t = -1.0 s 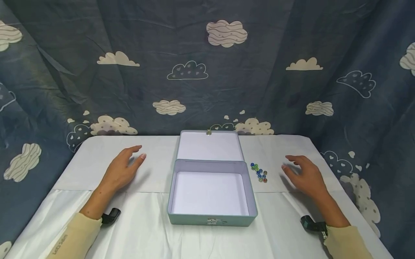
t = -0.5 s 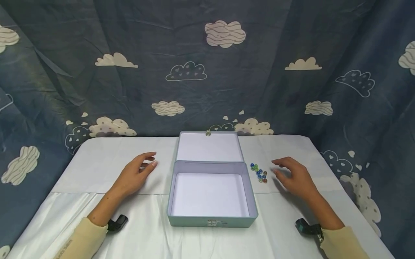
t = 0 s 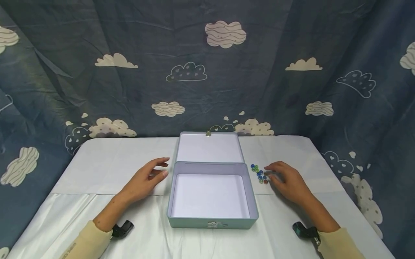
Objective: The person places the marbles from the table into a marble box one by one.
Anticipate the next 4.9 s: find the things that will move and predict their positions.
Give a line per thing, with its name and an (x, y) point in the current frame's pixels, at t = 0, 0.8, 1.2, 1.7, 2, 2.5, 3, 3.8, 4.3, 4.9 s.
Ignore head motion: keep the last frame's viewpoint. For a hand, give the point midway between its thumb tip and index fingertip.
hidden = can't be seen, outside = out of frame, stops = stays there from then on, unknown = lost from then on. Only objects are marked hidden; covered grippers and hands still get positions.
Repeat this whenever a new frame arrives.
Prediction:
amber glass marble: (265, 174) hidden hidden hidden hidden (257, 174) (249, 179) (230, 187) stops
left hand: (175, 165) (181, 171) stops
right hand: (272, 172) (274, 178) (276, 177) (274, 175) (272, 172) (264, 175) (256, 182) (252, 185) (263, 176) (271, 174)

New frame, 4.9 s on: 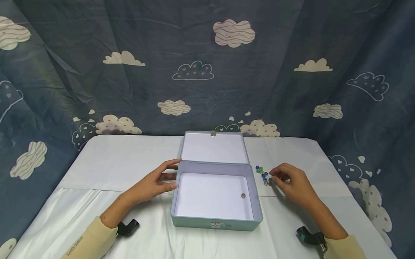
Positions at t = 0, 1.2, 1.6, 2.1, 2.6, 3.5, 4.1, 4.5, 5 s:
light blue glass marble: (270, 180) hidden (270, 179) (264, 177) (256, 180) (203, 186) stops
right hand: (276, 176) (278, 181) (276, 178) (269, 177) (261, 180) (259, 182) (268, 176) (275, 175) (276, 180)

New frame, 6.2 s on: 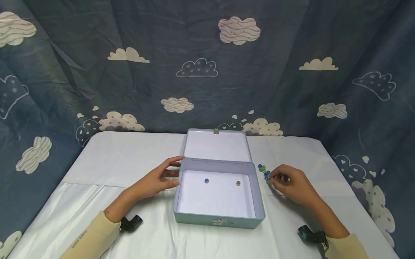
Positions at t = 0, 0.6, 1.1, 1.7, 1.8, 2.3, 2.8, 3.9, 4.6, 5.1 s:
red glass marble: (272, 179) (268, 176) (261, 170) (257, 170) (256, 170) (239, 179) stops
pale green glass marble: (268, 181) hidden hidden hidden hidden hidden hidden (267, 182) (270, 180) (267, 172)
right hand: (276, 179) (271, 176) (266, 171) (261, 171) (261, 170) (262, 171) (272, 167) (274, 180) (275, 178) (272, 172)

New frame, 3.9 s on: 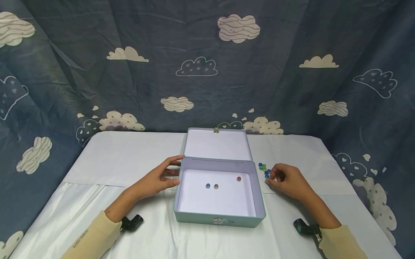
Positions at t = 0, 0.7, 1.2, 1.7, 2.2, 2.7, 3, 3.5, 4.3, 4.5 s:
pale green glass marble: (268, 181) (270, 178) (267, 171) (261, 168) (257, 167) (243, 175) stops
right hand: (274, 179) (276, 177) (272, 171) (265, 169) (263, 166) (262, 166) (266, 165) (272, 168) (272, 176) (272, 176)

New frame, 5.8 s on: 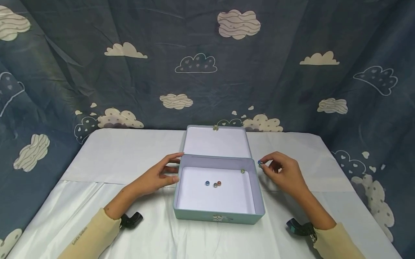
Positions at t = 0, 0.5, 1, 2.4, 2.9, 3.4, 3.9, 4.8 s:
blue glass marble: (261, 163) (258, 162) (254, 160) (221, 183) stops
right hand: (266, 163) (263, 161) (258, 159) (268, 160) (271, 166) (271, 168) (270, 170) (268, 164)

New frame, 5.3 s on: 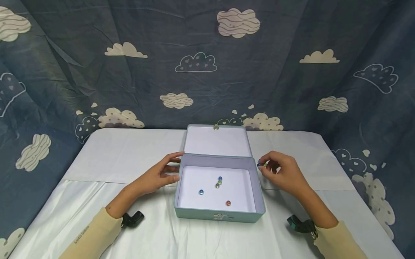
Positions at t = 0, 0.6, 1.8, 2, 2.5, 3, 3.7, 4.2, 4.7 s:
blue glass marble: (259, 165) (257, 169) (252, 198) stops
dark blue glass marble: hidden hidden (268, 165) (268, 165) (269, 166) (270, 169) (268, 165) (264, 165) (259, 167)
right hand: (266, 165) (262, 169) (276, 164) (277, 164) (274, 167) (275, 169) (272, 165) (269, 165) (265, 167)

